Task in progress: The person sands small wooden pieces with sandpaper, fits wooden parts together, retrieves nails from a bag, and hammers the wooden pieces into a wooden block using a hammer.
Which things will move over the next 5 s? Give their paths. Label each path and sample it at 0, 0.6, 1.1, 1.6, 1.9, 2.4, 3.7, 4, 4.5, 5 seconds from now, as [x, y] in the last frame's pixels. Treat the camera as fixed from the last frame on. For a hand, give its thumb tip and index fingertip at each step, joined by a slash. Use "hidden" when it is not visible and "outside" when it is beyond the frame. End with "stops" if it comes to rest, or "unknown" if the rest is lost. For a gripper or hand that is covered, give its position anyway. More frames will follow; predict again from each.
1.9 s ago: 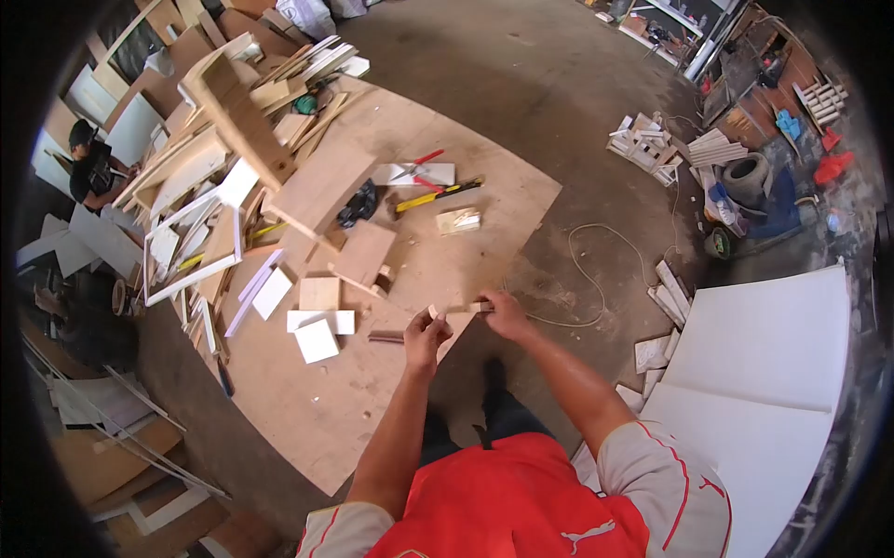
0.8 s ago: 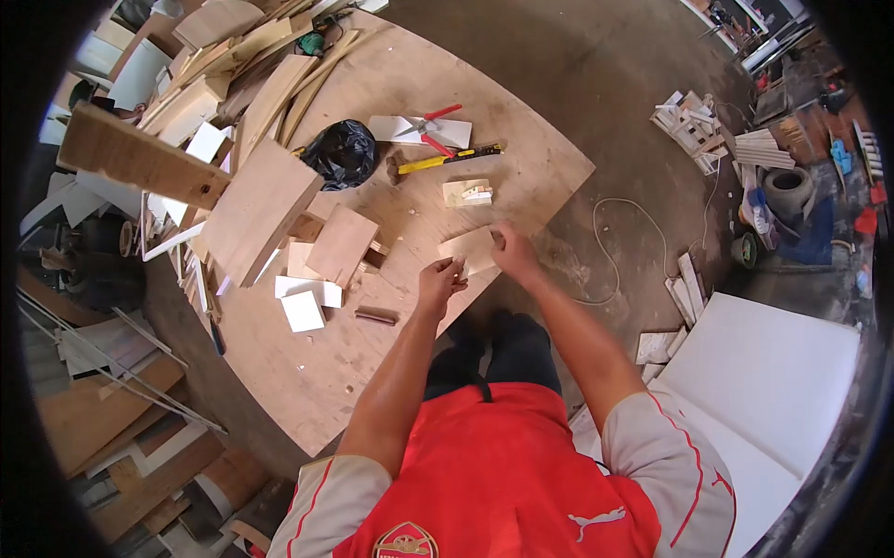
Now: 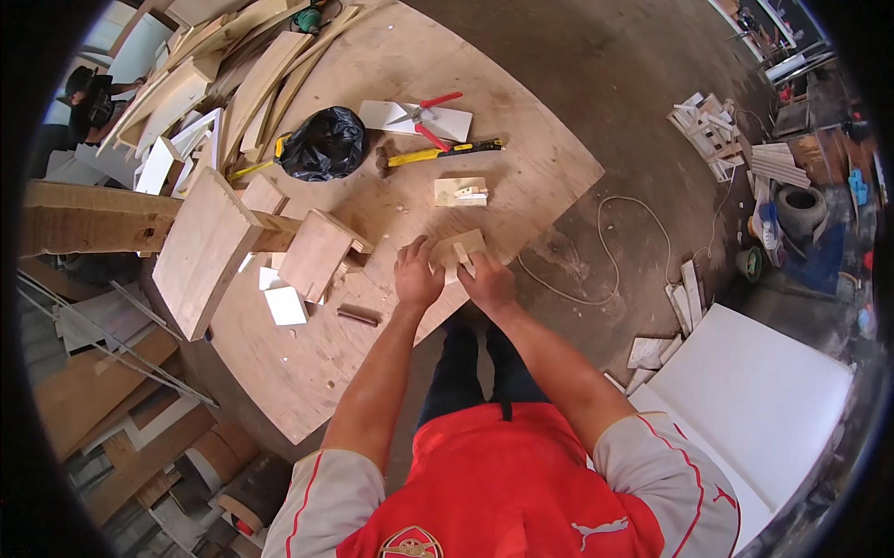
rectangular wooden board: [455, 252] [455, 252] [455, 252] [455, 257] [454, 258] [427, 282] [335, 384] [326, 390] [337, 395] [357, 392]
small pale wooden wedge: [462, 255] [451, 260] [461, 273] [476, 249] [473, 249] [450, 257] [370, 408] [340, 435] [346, 443] [367, 441]
left hand: [441, 265]/[433, 239] [453, 270]/[436, 243] [450, 264]/[443, 256] [436, 259]/[426, 249] [442, 263]/[432, 249] [426, 280]/[404, 262] [309, 411]/[315, 387] [308, 426]/[317, 403] [329, 444]/[329, 414] [348, 444]/[350, 416]
right hand: [461, 267]/[471, 260] [460, 260]/[461, 255] [457, 275]/[463, 252] [477, 255]/[484, 250] [476, 248]/[478, 244] [454, 260]/[450, 254] [368, 418]/[361, 398] [343, 448]/[338, 424] [341, 447]/[346, 437] [355, 447]/[373, 440]

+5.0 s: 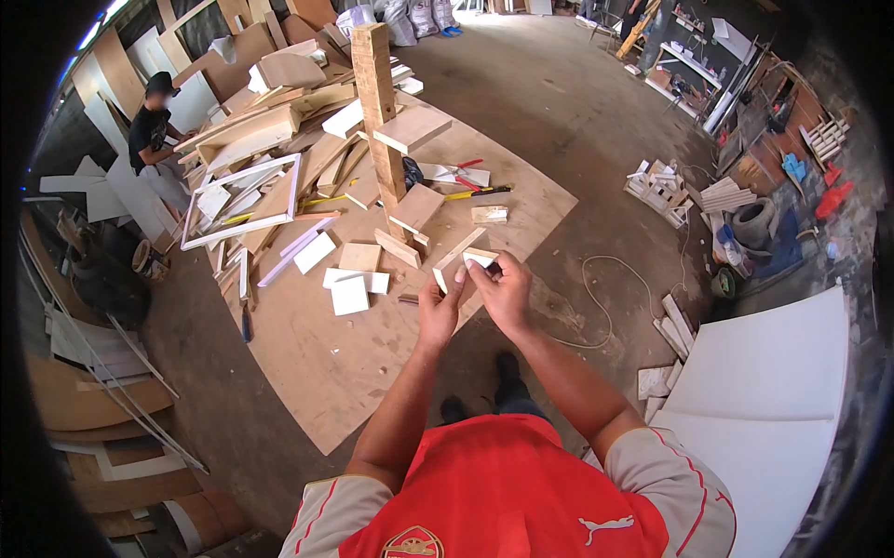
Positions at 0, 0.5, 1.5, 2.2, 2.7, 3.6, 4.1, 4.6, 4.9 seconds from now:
rectangular wooden board: [460, 258] [463, 274] [454, 308] [449, 269] stops
small pale wooden wedge: [479, 258] [487, 260] [473, 281] [443, 273] [387, 330] [475, 355] [484, 448] [423, 507] [365, 537]
folded dark red sandpaper: [409, 299] [409, 299] [409, 299] [409, 299] [417, 316] [483, 361] [494, 452] [426, 504] [365, 539]
left hand: [461, 272]/[460, 260] [446, 270]/[458, 267] [442, 311]/[438, 313] [434, 271]/[438, 279] [375, 327]/[391, 327] [468, 338]/[484, 356] [480, 430]/[499, 446] [422, 491]/[434, 516] [369, 524]/[372, 547]
right hand: [471, 262]/[481, 265] [482, 259]/[483, 253] [477, 291]/[477, 286] [442, 280]/[445, 277] [418, 306]/[415, 300] [493, 367]/[484, 351] [506, 466]/[496, 454] [436, 517]/[419, 511] [371, 549]/[351, 545]

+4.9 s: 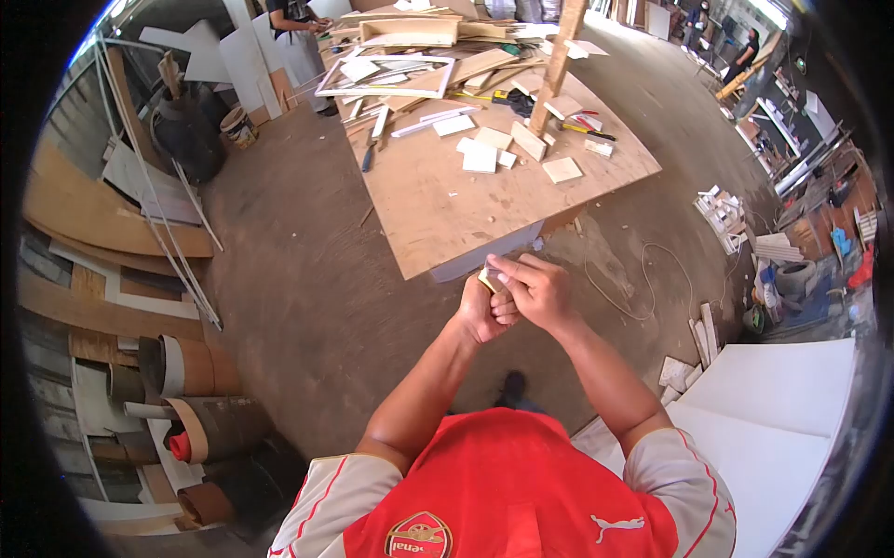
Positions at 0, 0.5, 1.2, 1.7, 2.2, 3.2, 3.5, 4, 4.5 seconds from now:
small pale wooden wedge: [489, 278] [411, 296] [397, 295] [402, 290] [399, 288] [433, 270] [438, 265] [445, 275] [469, 273]
folded dark red sandpaper: [496, 269] [419, 289] [396, 284] [401, 277] [393, 283] [436, 251] [437, 260] [450, 251] [481, 260]
left hand: [497, 267]/[495, 286] [421, 286]/[419, 302] [407, 285]/[399, 303] [399, 274]/[404, 292] [395, 262]/[409, 278] [426, 250]/[438, 268] [430, 247]/[441, 264] [440, 260]/[447, 275] [466, 252]/[470, 276]
right hand: [507, 270]/[495, 253] [422, 289]/[404, 278] [399, 285]/[386, 273] [399, 282]/[389, 269] [403, 276]/[391, 262] [440, 262]/[429, 243] [442, 267]/[433, 250] [456, 253]/[447, 235] [487, 263]/[481, 244]

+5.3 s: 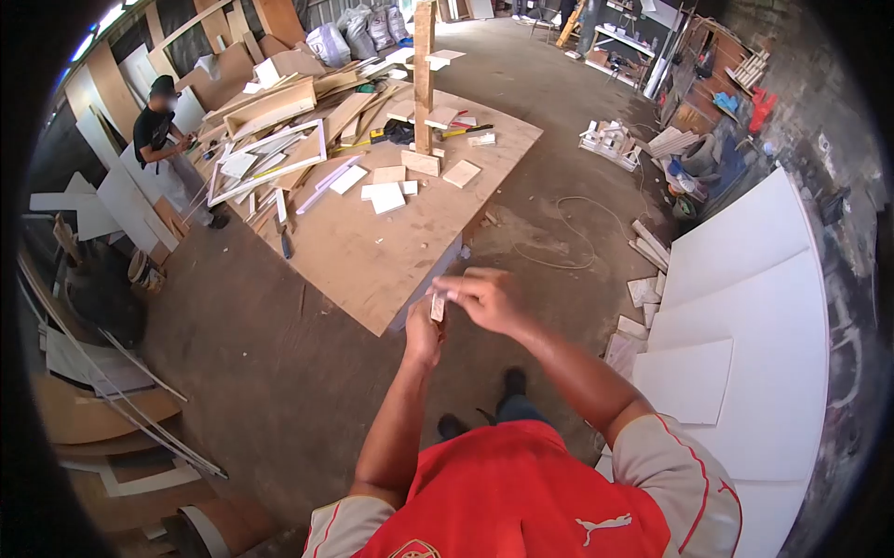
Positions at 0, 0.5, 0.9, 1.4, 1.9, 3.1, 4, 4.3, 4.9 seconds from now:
small pale wooden wedge: [437, 307] [407, 327] [399, 321] [391, 321] [396, 283] [300, 303] [303, 324] stops
folded dark red sandpaper: [439, 292] [403, 319] [405, 299] [393, 297] [397, 259] [283, 291] [293, 314] [291, 311] [315, 321]
left hand: [428, 292]/[444, 302] [395, 306]/[410, 315] [384, 303]/[403, 318] [374, 305]/[391, 318] [384, 270]/[397, 279] [286, 283]/[304, 295] [293, 300]/[304, 322] [295, 294]/[306, 316] [303, 293]/[320, 318]
right hand: [450, 293]/[438, 280] [414, 316]/[402, 304] [413, 299]/[398, 289] [402, 295]/[388, 284] [404, 262]/[391, 251] [287, 292]/[280, 275] [304, 320]/[292, 305] [305, 308]/[292, 292] [305, 328]/[308, 306]

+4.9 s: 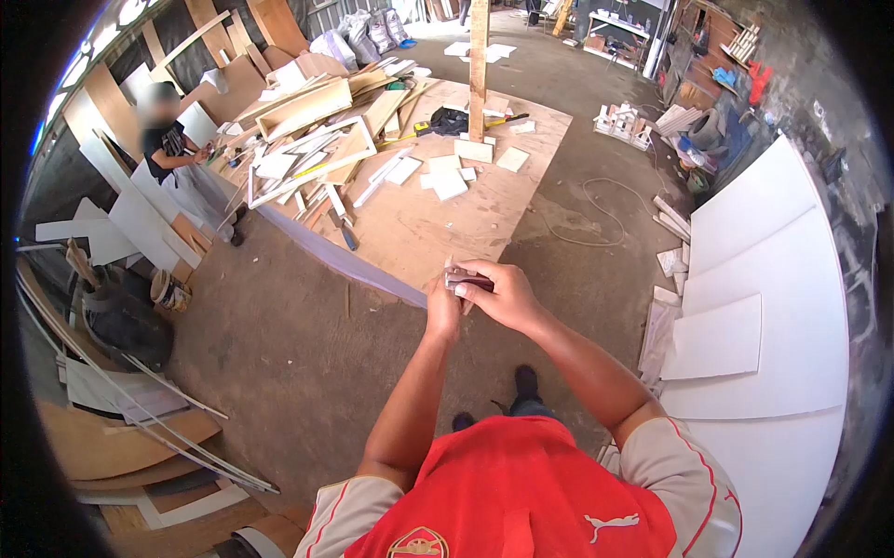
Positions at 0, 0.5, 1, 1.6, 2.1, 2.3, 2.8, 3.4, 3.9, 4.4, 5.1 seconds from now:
small pale wooden wedge: [451, 283] [457, 278] [465, 276] [431, 287] [417, 305] [423, 300] [411, 304] [396, 309] [395, 302] [394, 294] hidden
folded dark red sandpaper: [469, 280] [474, 274] [484, 266] [447, 279] [431, 289] [424, 296] [413, 305] [391, 305] [375, 312] [396, 284] [467, 236]
left hand: [445, 258]/[465, 280] [450, 258]/[476, 272] [438, 257]/[482, 265] [399, 281]/[441, 286] [378, 294]/[418, 300] [387, 286]/[424, 289] [382, 287]/[420, 295] [356, 295]/[397, 303] [349, 302]/[389, 307] [367, 285]/[400, 284] [452, 228]/[459, 242]
right hand: [461, 288]/[458, 268] [465, 280]/[460, 268] [476, 274]/[474, 257] [452, 285]/[444, 265] [433, 292]/[428, 279] [431, 297]/[425, 285] [426, 300]/[420, 288] [402, 303]/[395, 292] [386, 308]/[380, 297] [403, 285]/[398, 275] [472, 236]/[467, 231]

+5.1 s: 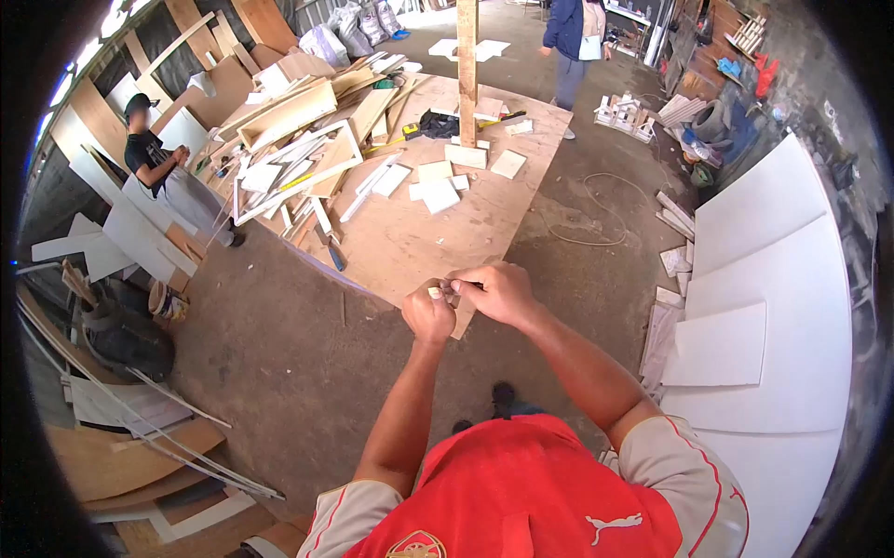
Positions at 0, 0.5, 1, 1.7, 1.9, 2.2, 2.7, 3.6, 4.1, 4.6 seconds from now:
small pale wooden wedge: hidden hidden [366, 332] hidden hidden hidden [386, 340] [401, 338] [388, 338] [360, 334]
folded dark red sandpaper: [450, 286] [431, 288] [367, 323] [392, 342] [398, 343] [399, 334] [386, 329] [397, 338] [388, 331] [346, 333]
left hand: [432, 280]/[444, 285] [415, 280]/[434, 285] [342, 322]/[367, 318] [375, 319]/[396, 339] [381, 319]/[404, 337] [376, 318]/[411, 331] [346, 320]/[394, 335] [368, 313]/[401, 323] [352, 312]/[392, 324] [312, 319]/[364, 307]
right hand: [455, 287]/[450, 279] [440, 293]/[437, 283] [369, 327]/[372, 313] [377, 342]/[376, 330] [386, 344]/[388, 328] [401, 337]/[404, 322] [389, 338]/[389, 318] [399, 346]/[399, 325] [390, 342]/[389, 323] [350, 340]/[346, 322]

